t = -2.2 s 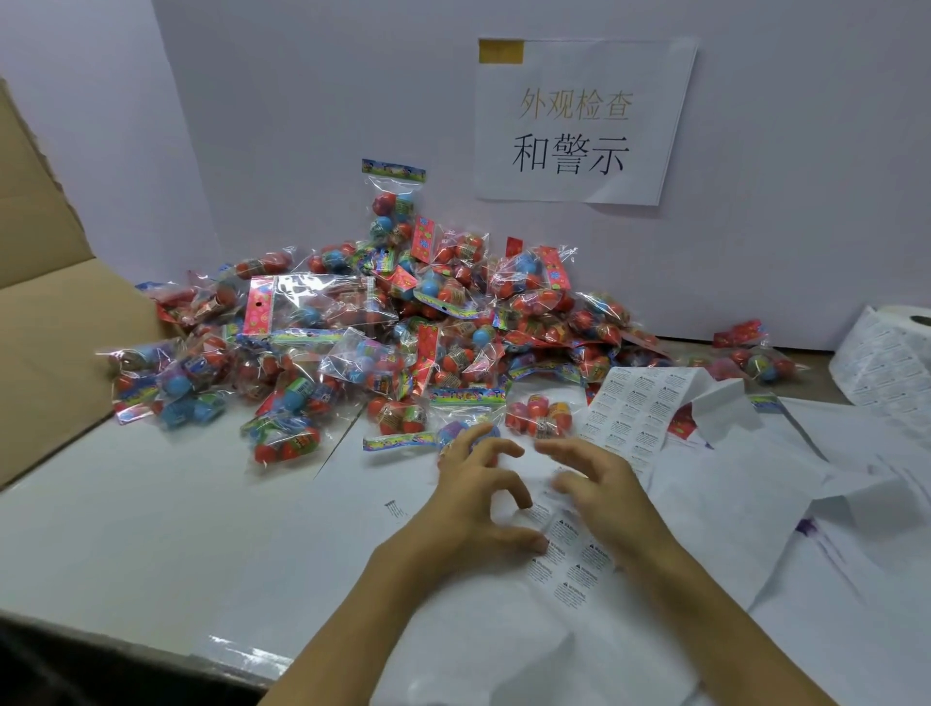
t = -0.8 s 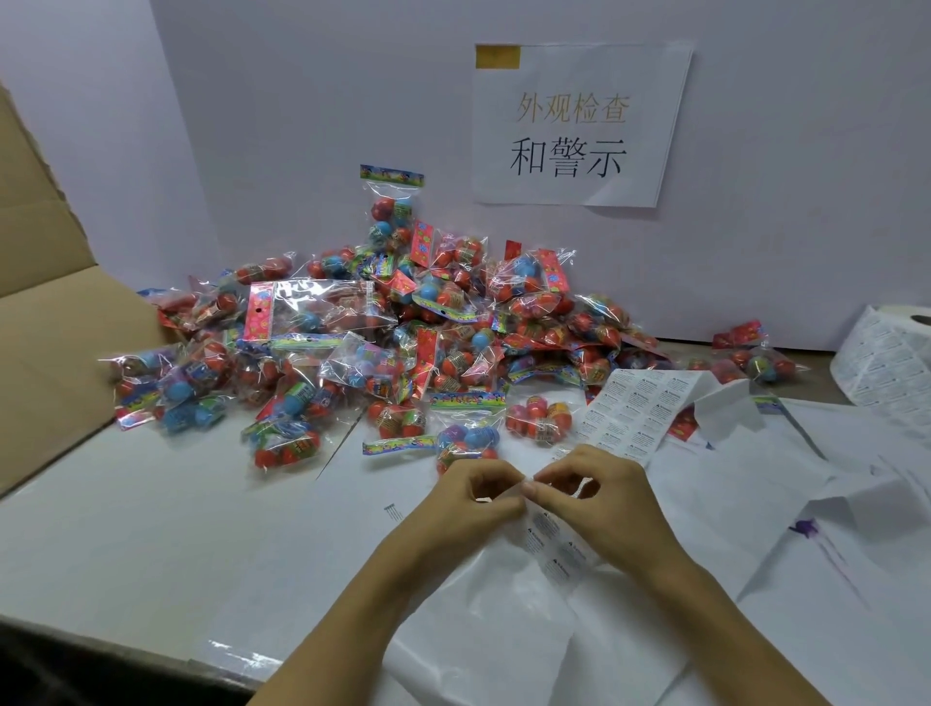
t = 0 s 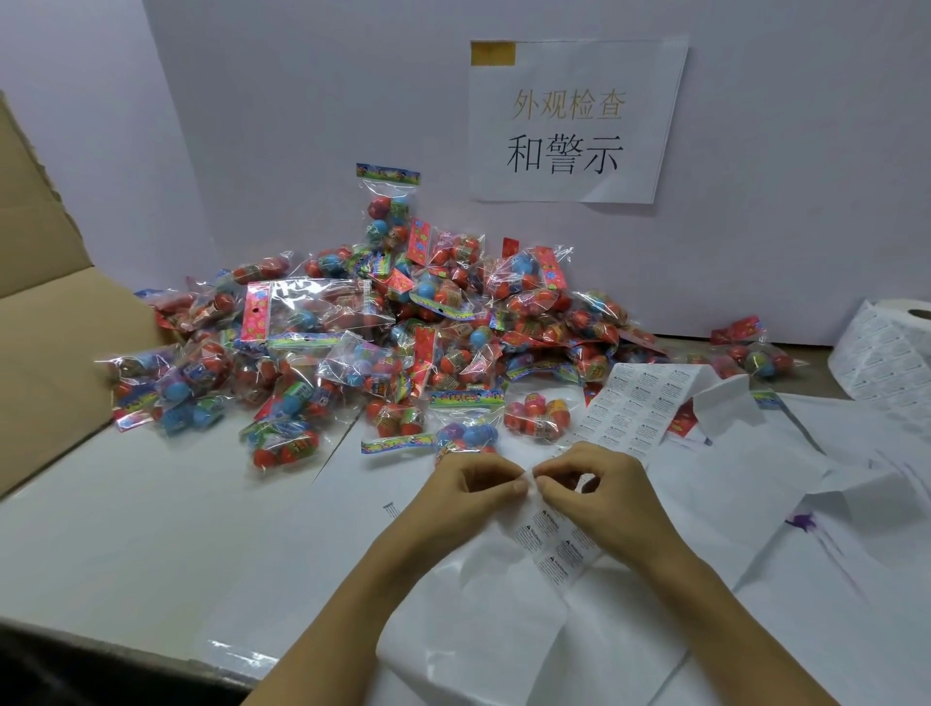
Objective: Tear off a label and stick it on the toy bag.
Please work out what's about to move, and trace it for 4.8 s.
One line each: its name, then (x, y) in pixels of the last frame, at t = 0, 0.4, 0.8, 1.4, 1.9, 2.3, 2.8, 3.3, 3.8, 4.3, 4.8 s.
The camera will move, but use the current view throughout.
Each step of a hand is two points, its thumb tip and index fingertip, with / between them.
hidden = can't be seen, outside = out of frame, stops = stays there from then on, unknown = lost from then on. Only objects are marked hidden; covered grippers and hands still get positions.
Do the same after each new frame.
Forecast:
long white label backing strip: (564, 524) (564, 526) (579, 529) (569, 527) (570, 505) (569, 526) stops
small white warning label: (531, 488) (533, 494) (538, 495) (537, 490) (594, 435) (538, 467) (541, 450) (592, 389) (595, 379) (577, 399) (605, 392)
toy egg bag with blue-green header: (465, 429) (465, 429) (465, 429) (465, 429) (465, 429) (465, 429) (465, 429) (502, 435) (514, 458) (515, 477) (530, 455)
left hand: (526, 480)/(538, 482) (528, 488)/(540, 487) (534, 488)/(546, 490) (536, 486)/(547, 490) (531, 488)/(539, 463) (538, 477)/(545, 470) (528, 472)/(529, 456) (485, 456)/(496, 436) (500, 431)/(500, 440) (504, 460)/(494, 452) (542, 492)/(528, 453)
right hand: (541, 483)/(531, 476) (536, 485)/(533, 486) (540, 486)/(541, 492) (539, 478)/(538, 484) (587, 433)/(584, 445) (533, 464)/(533, 467) (537, 453)/(539, 458) (543, 446)/(586, 391) (533, 476)/(589, 385) (522, 471)/(573, 401) (546, 448)/(597, 395)

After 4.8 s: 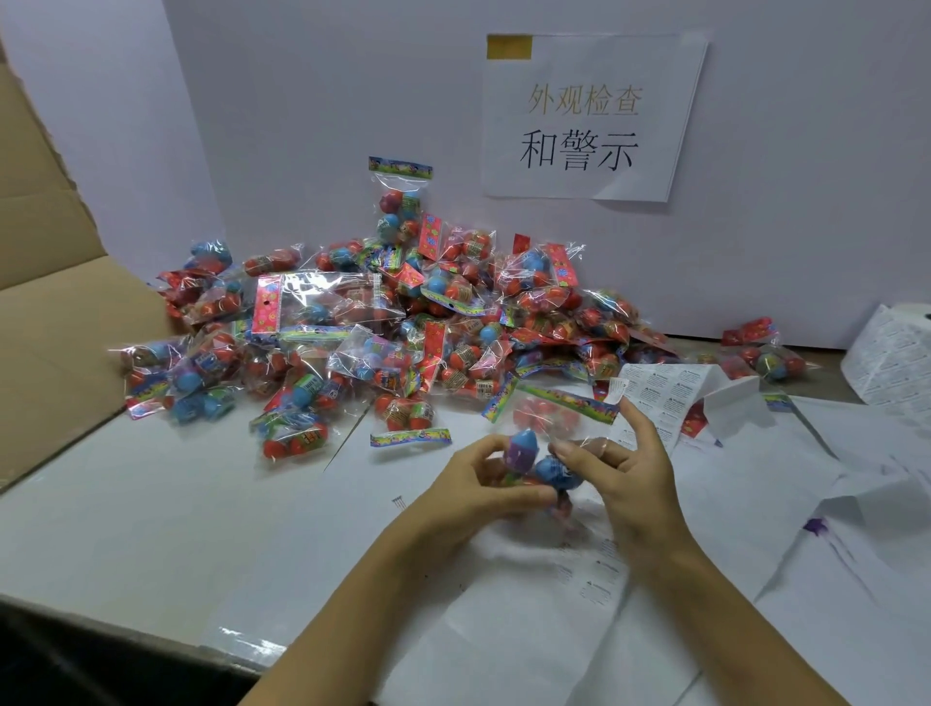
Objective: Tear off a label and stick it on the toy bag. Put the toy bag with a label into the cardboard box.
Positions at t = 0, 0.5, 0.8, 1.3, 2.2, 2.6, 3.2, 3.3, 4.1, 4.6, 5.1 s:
small white warning label: (617, 390) (606, 408) (578, 425) (534, 463) (536, 467) (539, 463) (532, 460) (527, 455) (533, 467) (529, 462) (570, 478)
toy egg bag with blue-green header: (541, 451) (507, 423) (508, 416) (503, 414) (517, 424) (516, 420) (508, 418) (505, 417) (514, 423) (509, 421) (549, 427)
left hand: (552, 488)/(538, 450) (531, 467)/(515, 429) (523, 449)/(515, 422) (507, 440)/(510, 421) (542, 482)/(523, 431) (535, 479)/(519, 428) (527, 468)/(516, 421) (527, 457)/(517, 419) (534, 469)/(524, 427) (520, 471)/(517, 426) (540, 469)/(530, 451)
right hand: (556, 445)/(608, 393) (582, 418)/(606, 405) (572, 425)/(579, 418) (541, 460)/(547, 469) (541, 464)/(549, 468) (548, 452)/(565, 445) (553, 447)/(542, 461) (540, 454)/(539, 461) (541, 450)/(537, 464) (559, 461)/(539, 470) (566, 434)/(570, 429)

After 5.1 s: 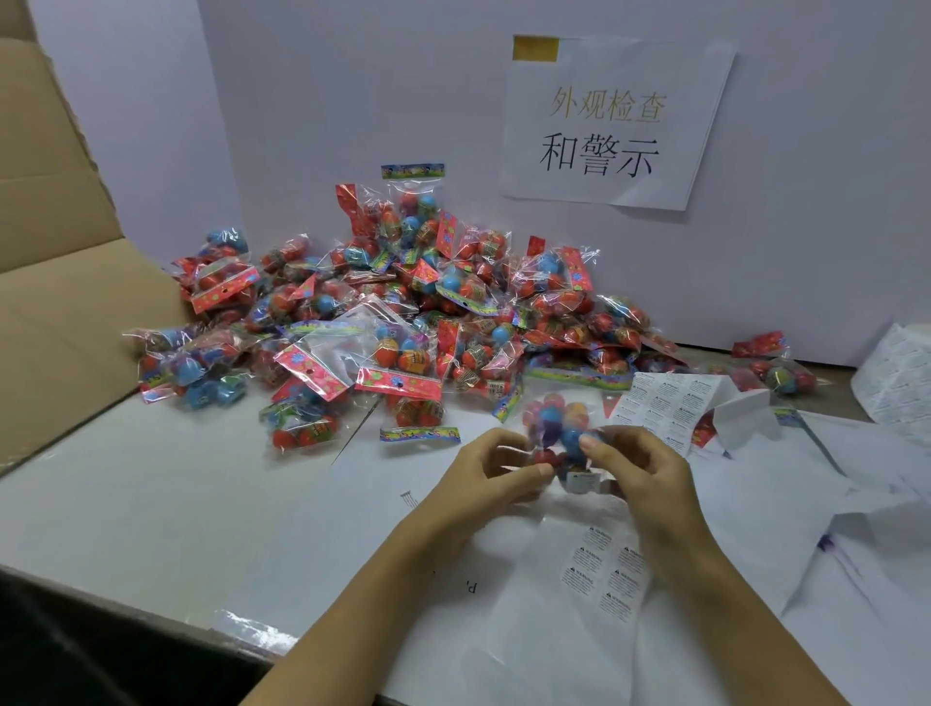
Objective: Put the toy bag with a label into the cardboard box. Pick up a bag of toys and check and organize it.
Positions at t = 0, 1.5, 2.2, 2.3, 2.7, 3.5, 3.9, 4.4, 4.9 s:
toy egg bag with red header: (403, 357) (403, 357) (403, 357) (403, 357) (402, 362) (497, 466) (528, 471) (547, 468) (556, 482)
left hand: (551, 471)/(540, 453) (570, 543)/(563, 520) (521, 475)/(520, 485) (525, 479)/(524, 486) (419, 397)/(417, 395) (473, 436)/(479, 396) (478, 406)/(495, 397) (540, 454)/(545, 456) (537, 462)/(549, 468)
right hand: (578, 437)/(582, 433) outside (549, 492)/(548, 489) (550, 496)/(551, 495) (550, 492)/(549, 498) (563, 464)/(560, 455) (540, 496)/(542, 469) (571, 453)/(557, 455) (564, 461)/(557, 462)

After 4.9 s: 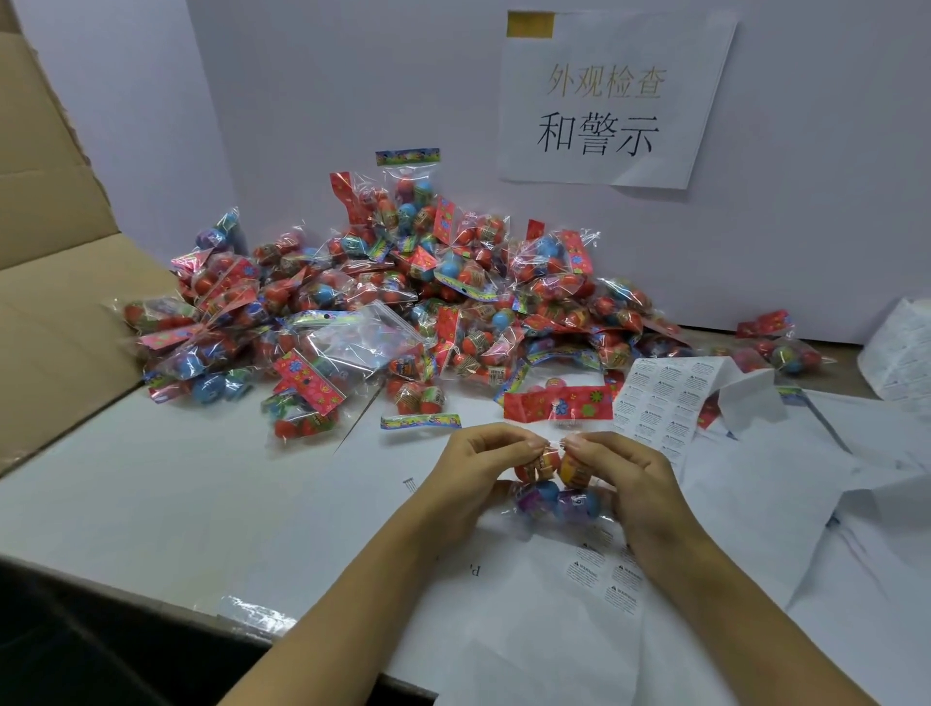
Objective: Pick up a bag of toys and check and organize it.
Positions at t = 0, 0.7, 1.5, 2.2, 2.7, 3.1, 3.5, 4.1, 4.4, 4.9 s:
toy egg bag with red header: (557, 464) (554, 443) (558, 436) (550, 425) (552, 430) (553, 430) (546, 418) (568, 421) (573, 411) (560, 404)
left hand: (539, 445)/(550, 450) (539, 437)/(534, 426) (529, 424)/(548, 422) (535, 430)/(534, 423) (535, 433)/(537, 428) (536, 433)/(538, 429) (536, 426)/(528, 423) (544, 431)/(539, 418) (564, 456)/(550, 409) (536, 465)/(535, 427)
right hand: (566, 444)/(559, 444) (577, 438)/(573, 425) (571, 439)/(568, 430) (584, 428)/(570, 412) (585, 428)/(570, 417) (587, 426)/(573, 417) (583, 430)/(584, 448) (585, 429)/(570, 414) (598, 424)/(578, 420) (553, 469)/(564, 413)

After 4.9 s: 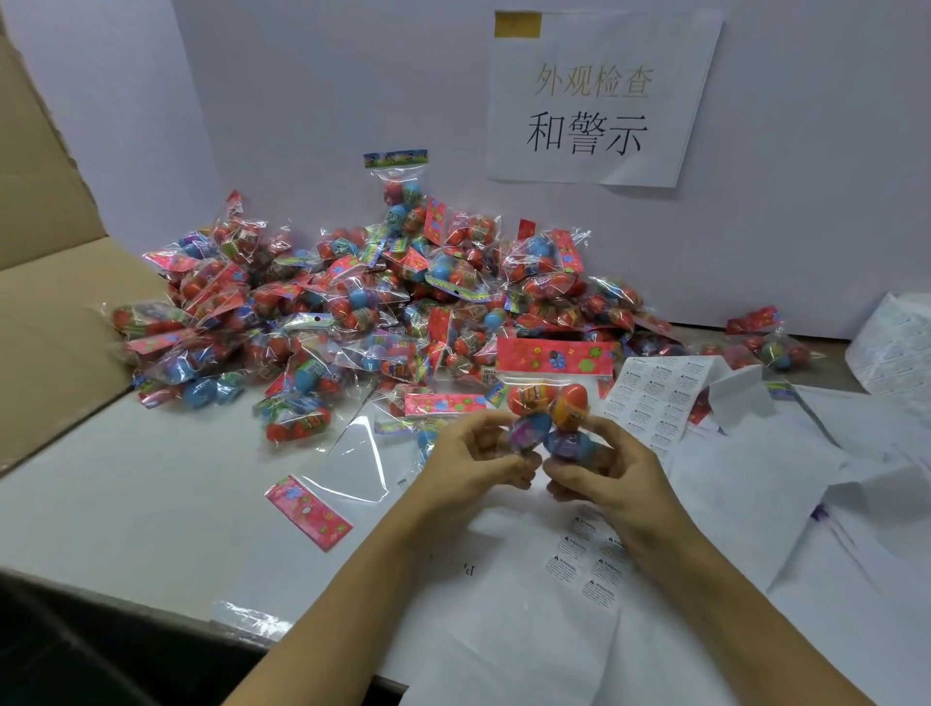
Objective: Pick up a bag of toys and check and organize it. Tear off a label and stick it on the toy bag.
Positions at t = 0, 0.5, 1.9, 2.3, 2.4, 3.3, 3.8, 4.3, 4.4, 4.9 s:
long white label backing strip: (596, 518) (596, 518) (596, 518) (596, 518) (596, 518) (596, 518) (616, 508) (617, 509) (613, 511) (585, 472)
toy egg bag with red header: (551, 403) (547, 400) (547, 382) (561, 432) (549, 442) (572, 443) (502, 427) (495, 418) stops
left hand: (529, 464)/(527, 427) (533, 467)/(537, 443) (520, 450)/(519, 417) (548, 447)/(540, 441) (543, 429)/(539, 440) (550, 456)/(537, 428) (522, 456)/(515, 415) (576, 558)/(548, 507) (574, 551)/(549, 502) (546, 451)/(549, 428)
right hand: (546, 467)/(556, 412) (547, 467)/(543, 477) (588, 441)/(628, 445) (584, 427)/(571, 424) (570, 437)/(559, 437) (583, 427)/(569, 432) (607, 409)/(590, 424) (606, 413)/(593, 426) (605, 414)/(592, 427) (570, 473)/(549, 425)

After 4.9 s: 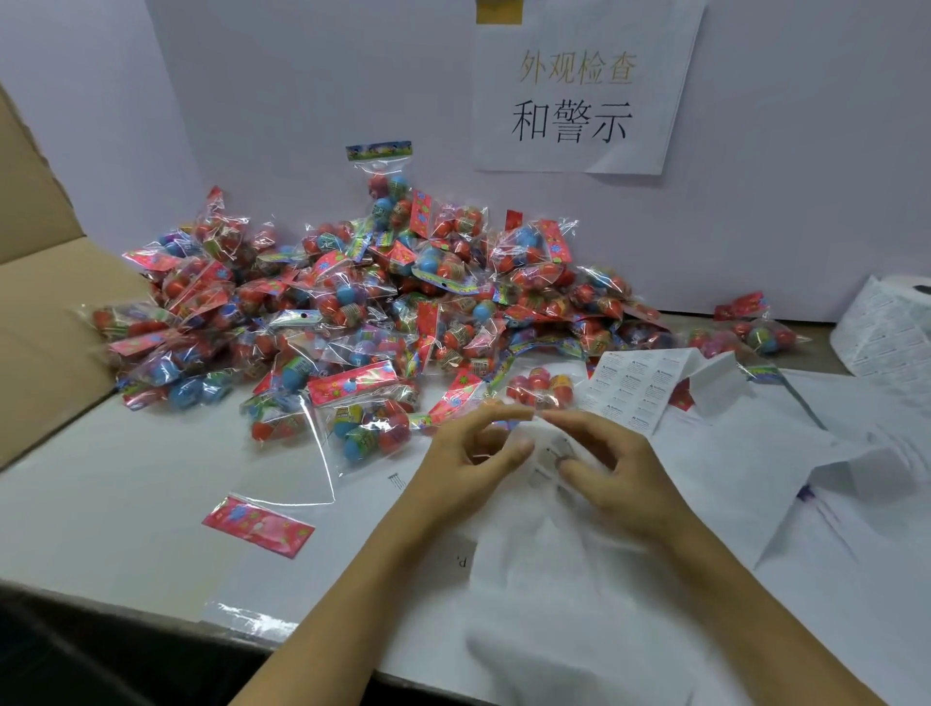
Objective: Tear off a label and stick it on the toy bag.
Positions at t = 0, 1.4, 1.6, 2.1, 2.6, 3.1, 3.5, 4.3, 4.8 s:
long white label backing strip: (570, 459) (579, 459) (580, 460) (579, 461) (578, 461) (579, 460) (600, 468) (598, 491) (598, 491)
small white warning label: hidden (550, 465) (551, 466) (543, 463) (544, 457) (564, 448) (612, 407) (554, 441) (550, 438)
left hand: (537, 441)/(539, 418) (541, 480)/(545, 462) (544, 482)/(545, 465) (545, 483)/(541, 448) (549, 481)/(536, 423) (545, 483)/(535, 419) (555, 490)/(550, 434) (548, 453)/(561, 448) (543, 451)/(546, 447)
right hand: (561, 462)/(539, 415) (542, 473)/(552, 474) (541, 475)/(553, 477) (539, 473)/(552, 471) (543, 471)/(550, 478) (560, 462)/(562, 467) (608, 411)/(606, 418) (567, 434)/(569, 434) (549, 444)/(555, 434)

